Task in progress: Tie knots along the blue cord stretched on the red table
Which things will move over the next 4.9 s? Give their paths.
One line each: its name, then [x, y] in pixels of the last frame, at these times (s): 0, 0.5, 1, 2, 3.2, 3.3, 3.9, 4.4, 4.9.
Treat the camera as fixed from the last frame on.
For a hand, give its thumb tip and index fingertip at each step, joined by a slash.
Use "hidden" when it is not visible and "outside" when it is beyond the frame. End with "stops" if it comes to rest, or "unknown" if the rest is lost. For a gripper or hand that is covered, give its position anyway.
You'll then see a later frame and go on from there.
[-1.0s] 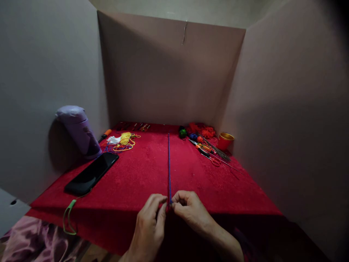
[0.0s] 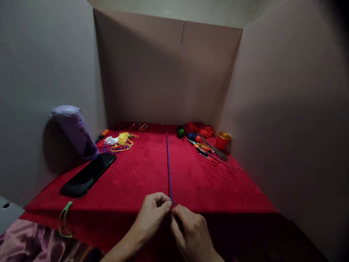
left hand: [175, 202]/[171, 208] [174, 203]/[169, 207] [166, 205]/[169, 211] [170, 203]/[173, 210] [177, 202]/[172, 210] [177, 201]/[172, 210] [175, 201]/[170, 208] [170, 201]/[165, 215] [171, 204]/[166, 219]
right hand: [176, 214]/[172, 221] [179, 202]/[174, 206] [169, 199]/[174, 213] [175, 206]/[176, 215] [178, 213]/[173, 215] [176, 216]/[172, 212] [179, 204]/[174, 207] [168, 204]/[163, 207] [167, 202]/[167, 207]

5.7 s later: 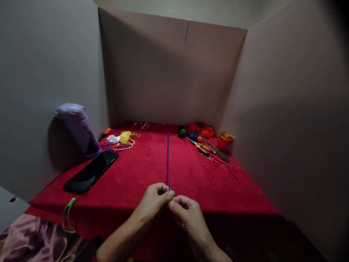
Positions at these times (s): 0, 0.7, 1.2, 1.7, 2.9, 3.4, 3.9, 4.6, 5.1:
blue cord: [169, 167] [165, 160] [165, 154] [166, 153] [166, 156] [168, 156] [169, 158] [168, 161] [170, 162]
left hand: [176, 191]/[170, 197] [160, 182]/[164, 182] [157, 176]/[161, 177] [156, 175]/[165, 170] [165, 176]/[162, 177] [166, 176]/[167, 177] [166, 180]/[170, 182] [172, 177]/[167, 184] [172, 179]/[169, 189]
right hand: [169, 201]/[172, 208] [174, 182]/[168, 185] [168, 174]/[161, 174] [162, 168]/[163, 171] [169, 180]/[163, 179] [170, 179]/[165, 178] [170, 182]/[169, 186] [170, 191]/[171, 194] [170, 186]/[171, 193]

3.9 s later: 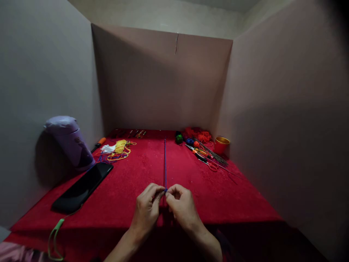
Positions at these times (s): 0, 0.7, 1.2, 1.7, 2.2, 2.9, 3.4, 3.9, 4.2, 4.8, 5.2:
blue cord: [166, 167] [165, 171] [166, 172] [164, 174] [162, 175] [161, 174] [163, 173] [164, 173] [164, 176] stops
left hand: [163, 192]/[167, 193] [169, 188]/[164, 196] [169, 191]/[166, 202] [166, 203]/[165, 207] [164, 205]/[160, 214] [160, 209]/[157, 208] [160, 203]/[158, 200] [167, 195]/[161, 208] stops
right hand: [168, 194]/[167, 198] [168, 204]/[168, 207] [168, 199]/[169, 206] [166, 204]/[165, 210] [164, 206]/[161, 213] [161, 205]/[161, 210] [164, 205]/[164, 212] [164, 208]/[164, 215] [165, 212]/[164, 219] [164, 205]/[164, 215] [164, 204]/[165, 215]

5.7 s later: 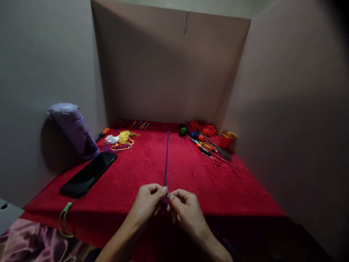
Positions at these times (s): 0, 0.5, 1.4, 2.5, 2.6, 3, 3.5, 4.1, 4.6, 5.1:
left hand: [171, 186]/[165, 198] [169, 186]/[167, 195] [170, 185]/[162, 197] [170, 186]/[165, 197] [171, 187]/[166, 197] [169, 187]/[165, 198] [172, 190]/[166, 199] [165, 188]/[160, 200] [167, 191]/[159, 199] [163, 182]/[163, 194]
right hand: [168, 193]/[168, 205] [166, 199]/[167, 204] [171, 198]/[171, 201] [174, 194]/[171, 195] [171, 195]/[169, 195] [168, 196]/[165, 204] [168, 202]/[164, 207] [161, 177]/[166, 188] [165, 177]/[170, 186] [163, 177]/[166, 186]

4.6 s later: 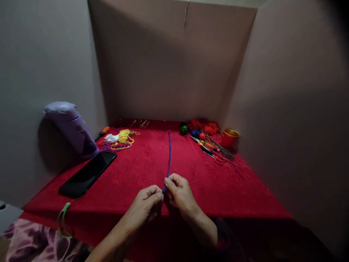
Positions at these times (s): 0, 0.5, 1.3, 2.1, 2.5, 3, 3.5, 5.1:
blue cord: [169, 164] [166, 164] [166, 167] [167, 167] [167, 167] [169, 167] [163, 167] [165, 156]
left hand: [166, 192]/[158, 200] [162, 183]/[162, 195] [162, 191]/[161, 201] [166, 190]/[161, 202] [164, 189]/[161, 205] [166, 196]/[162, 206] [158, 200]/[158, 207] unknown
right hand: [164, 178]/[170, 187] [163, 177]/[165, 186] [165, 178]/[166, 188] [166, 179]/[167, 189] [166, 177]/[168, 188] [168, 177]/[169, 187] [159, 201]/[152, 194] [157, 188]/[156, 190]

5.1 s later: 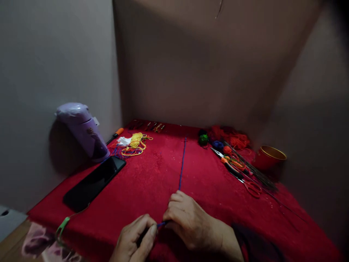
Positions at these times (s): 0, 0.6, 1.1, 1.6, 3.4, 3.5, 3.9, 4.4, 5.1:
blue cord: [181, 176] [189, 174] [193, 177] [191, 179] [190, 175] [190, 175] [193, 174] [191, 174] [190, 174]
right hand: [167, 223]/[166, 224] [173, 217]/[173, 220] [173, 222]/[171, 224] [172, 234]/[173, 232] [169, 235]/[174, 227] [169, 233]/[175, 226] [177, 226]/[175, 223] stops

